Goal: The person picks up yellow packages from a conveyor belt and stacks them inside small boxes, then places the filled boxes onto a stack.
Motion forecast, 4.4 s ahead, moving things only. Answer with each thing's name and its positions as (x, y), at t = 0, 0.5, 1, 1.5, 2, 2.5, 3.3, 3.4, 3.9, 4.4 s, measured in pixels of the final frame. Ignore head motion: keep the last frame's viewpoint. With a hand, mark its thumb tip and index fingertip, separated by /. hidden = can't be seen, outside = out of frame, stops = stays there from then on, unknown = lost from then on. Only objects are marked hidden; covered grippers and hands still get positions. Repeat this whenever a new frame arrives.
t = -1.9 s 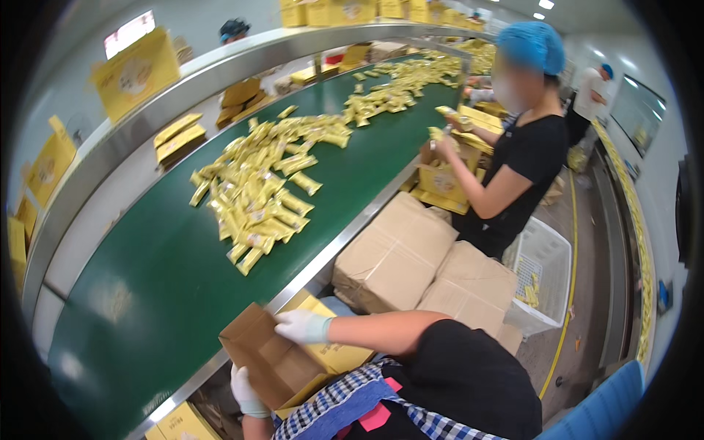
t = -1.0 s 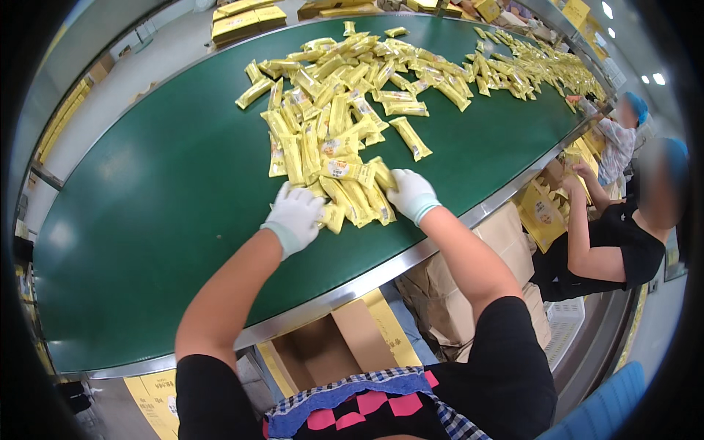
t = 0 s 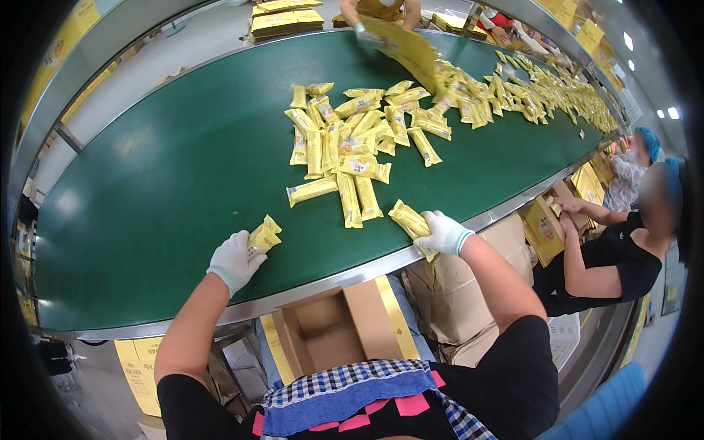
bunch of yellow snack packets: (262, 236) (290, 198) (314, 222) (347, 204) (365, 217) (283, 224) (282, 224) (280, 225) (267, 222) (286, 275)
bunch of yellow snack packets: (411, 223) (405, 234) (345, 183) (407, 205) (436, 216) (430, 224) (391, 223) (397, 233) (398, 242) (361, 317)
left hand: (260, 257)/(247, 243) (294, 225)/(281, 190) (316, 251)/(304, 217) (364, 196)/(351, 205) (378, 241)/(350, 205) (291, 245)/(264, 207) (291, 246)/(266, 205) (290, 249)/(265, 207) (281, 243)/(244, 201) (299, 302)/(251, 252)
right hand: (419, 242)/(423, 222) (416, 252)/(421, 220) (357, 200)/(351, 168) (418, 227)/(418, 189) (440, 237)/(446, 211) (432, 248)/(445, 221) (414, 232)/(397, 202) (423, 244)/(401, 215) (426, 254)/(399, 225) (392, 326)/(368, 300)

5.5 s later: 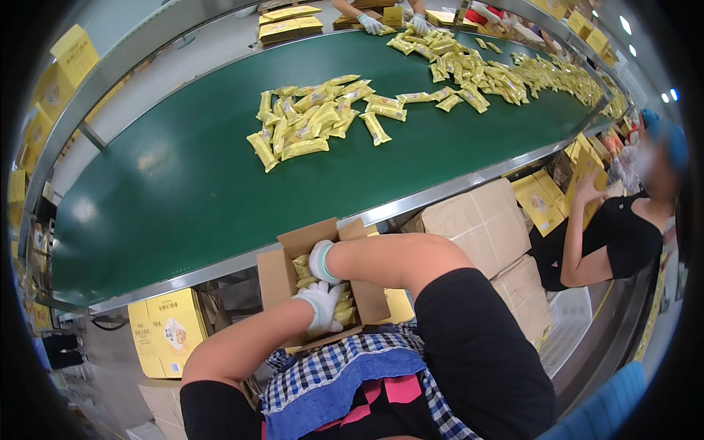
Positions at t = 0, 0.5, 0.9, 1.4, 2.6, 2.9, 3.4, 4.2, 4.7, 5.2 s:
bunch of yellow snack packets: (339, 306) (332, 299) (350, 295) (350, 295) (350, 295) (350, 295) (350, 295) (350, 295) hidden hidden
bunch of yellow snack packets: (309, 269) (329, 254) (329, 254) (329, 254) (329, 254) (329, 254) (329, 254) (329, 254) hidden hidden
bunch of yellow snack packets: hidden hidden (264, 134) (304, 177) (292, 218) (259, 213) (273, 203) (320, 146) (284, 201) (383, 306)
bunch of yellow snack packets: hidden hidden (348, 114) (343, 172) (375, 183) (306, 202) (340, 148) (363, 171) (344, 276) (349, 264)
left hand: (339, 328)/(335, 288) (341, 321)/(334, 313) (268, 133)/(256, 124) (308, 189)/(303, 170) (294, 238)/(282, 216) (270, 235)/(248, 219) (284, 229)/(258, 206) (329, 167)/(298, 144) (293, 224)/(264, 184) (363, 332)/(361, 278)
right hand: (321, 297)/(314, 281) (342, 333)/(343, 327) (347, 110)/(361, 105) (355, 180)/(352, 165) (381, 195)/(388, 174) (317, 221)/(320, 193) (334, 163)/(353, 147) (373, 191)/(373, 150) (373, 289)/(350, 249) (382, 274)/(349, 246)

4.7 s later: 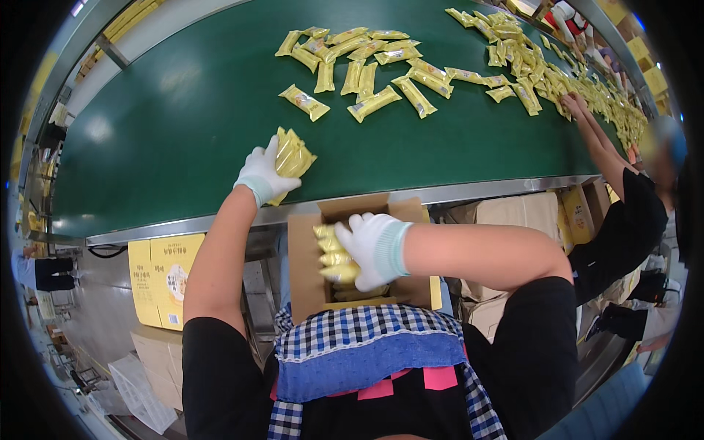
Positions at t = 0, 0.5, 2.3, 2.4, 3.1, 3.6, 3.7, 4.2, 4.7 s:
bunch of yellow snack packets: (289, 159) (367, 300) hidden hidden hidden (384, 275) stops
bunch of yellow snack packets: (338, 253) (346, 237) (392, 231) stops
bunch of yellow snack packets: hidden hidden hidden (284, 97) (284, 97) (278, 99) (273, 107) (404, 139) (345, 159)
bunch of yellow snack packets: hidden hidden (370, 111) (370, 111) (370, 111) (391, 183) (387, 187) (446, 133) (477, 168)
left hand: (295, 185)/(272, 135) (343, 319)/(355, 262) (362, 56)/(356, 44) (389, 74)/(383, 60) (380, 67)/(381, 60) (300, 105)/(282, 92) (292, 122)/(279, 104) (403, 161)/(399, 141) (335, 167)/(326, 155)
right hand: (364, 279)/(349, 228) (378, 258)/(350, 219) (442, 152)/(444, 132) (441, 150)/(444, 131) (426, 76)/(435, 70) (420, 174)/(417, 156) (411, 191)/(407, 174) (461, 151)/(467, 142) (486, 182)/(493, 157)

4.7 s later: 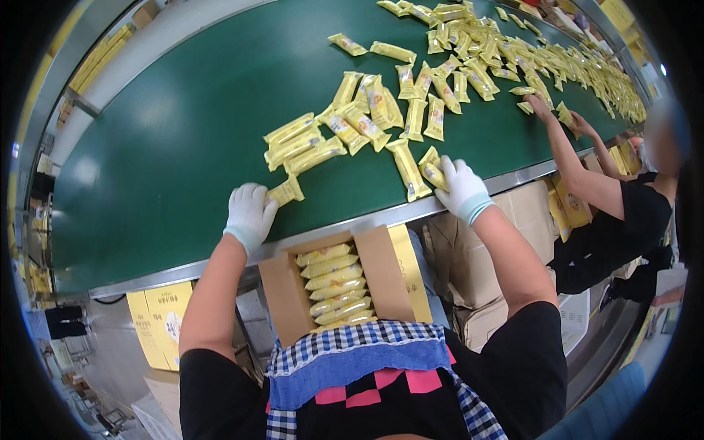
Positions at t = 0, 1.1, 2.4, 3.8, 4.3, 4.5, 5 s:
yellow cardboard box: (336, 286) (348, 272) hidden hidden hidden hidden hidden
yellow cardboard box: hidden hidden (358, 269) (376, 277) (220, 241) (179, 223) (341, 95)
stack of flat yellow cartons: (410, 275) (410, 275) (410, 275) (373, 279) (220, 243) (179, 225) (337, 101)
bunch of yellow snack packets: (283, 194) (356, 272) hidden hidden hidden hidden hidden
bunch of yellow snack packets: (435, 172) (358, 233) hidden hidden hidden hidden hidden
left hand: (276, 203)/(267, 192) (356, 282)/(357, 236) (279, 208)/(258, 196) (316, 307)/(320, 290) (224, 329)/(213, 302) (208, 276)/(196, 271) (353, 146)/(331, 133)
right hand: (443, 188)/(447, 158) (367, 240)/(366, 233) unknown

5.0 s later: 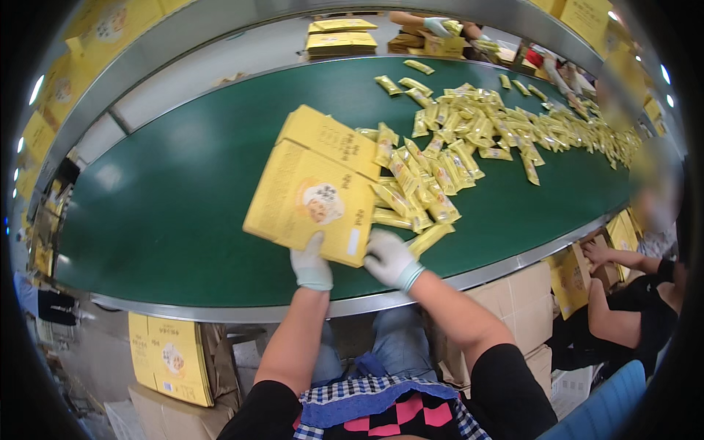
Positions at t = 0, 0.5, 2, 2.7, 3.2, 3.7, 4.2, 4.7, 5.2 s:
yellow cardboard box: (316, 185) (312, 201) (359, 366) (350, 368) (336, 394) (329, 386) (375, 388) (397, 363) (397, 363)
stack of flat yellow cartons: (316, 187) (313, 206) (352, 361) (433, 356) stops
left hand: (321, 234)/(305, 218) (271, 260)/(266, 236) (276, 353)/(278, 343) (284, 386)/(268, 342) (332, 368)/(308, 335) (286, 364)/(279, 340) (309, 362)/(319, 348) (327, 255)/(316, 210) (406, 211)/(427, 194)
right hand: (368, 260)/(367, 249) (437, 261)/(439, 249) (411, 340)/(411, 339) (410, 327)/(441, 286) (398, 404)/(384, 349) (377, 373)/(364, 351) (411, 347)/(403, 337) (519, 225)/(533, 216) (458, 204)/(461, 197)

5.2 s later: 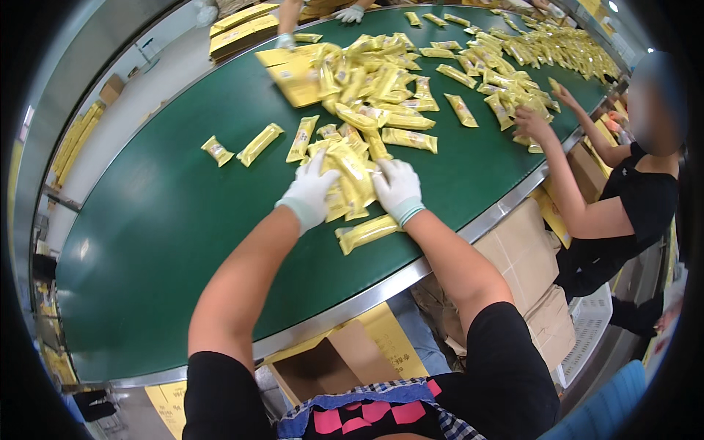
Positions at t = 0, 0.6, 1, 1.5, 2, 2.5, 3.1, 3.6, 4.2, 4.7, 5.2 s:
bunch of yellow snack packets: (333, 181) (222, 239) (245, 242) (215, 294) (239, 278) (249, 295) (300, 281) (260, 295) (368, 375) (373, 338) (380, 354)
bunch of yellow snack packets: (368, 232) (311, 296) (352, 271) (323, 216) (333, 232) (339, 210) (346, 234) (327, 333) (345, 335) (364, 330) (364, 330)
left hand: (320, 203)/(337, 176) (223, 258)/(210, 243) (248, 255)/(234, 247) (214, 309)/(203, 299) (241, 303)/(223, 281) (252, 324)/(226, 290) (286, 305)/(280, 267) (272, 325)/(238, 279) (363, 400)/(357, 358) (380, 366)/(372, 350) (251, 171)/(240, 160)
right hand: (378, 175)/(380, 166) (329, 288)/(321, 275) (374, 280)/(360, 255) (340, 233)/(338, 202) (347, 253)/(351, 212) (326, 230)/(344, 206) (360, 254)/(355, 194) (369, 356)/(333, 291) (358, 344)/(346, 333) (376, 384)/(362, 374) (405, 227)/(397, 204)

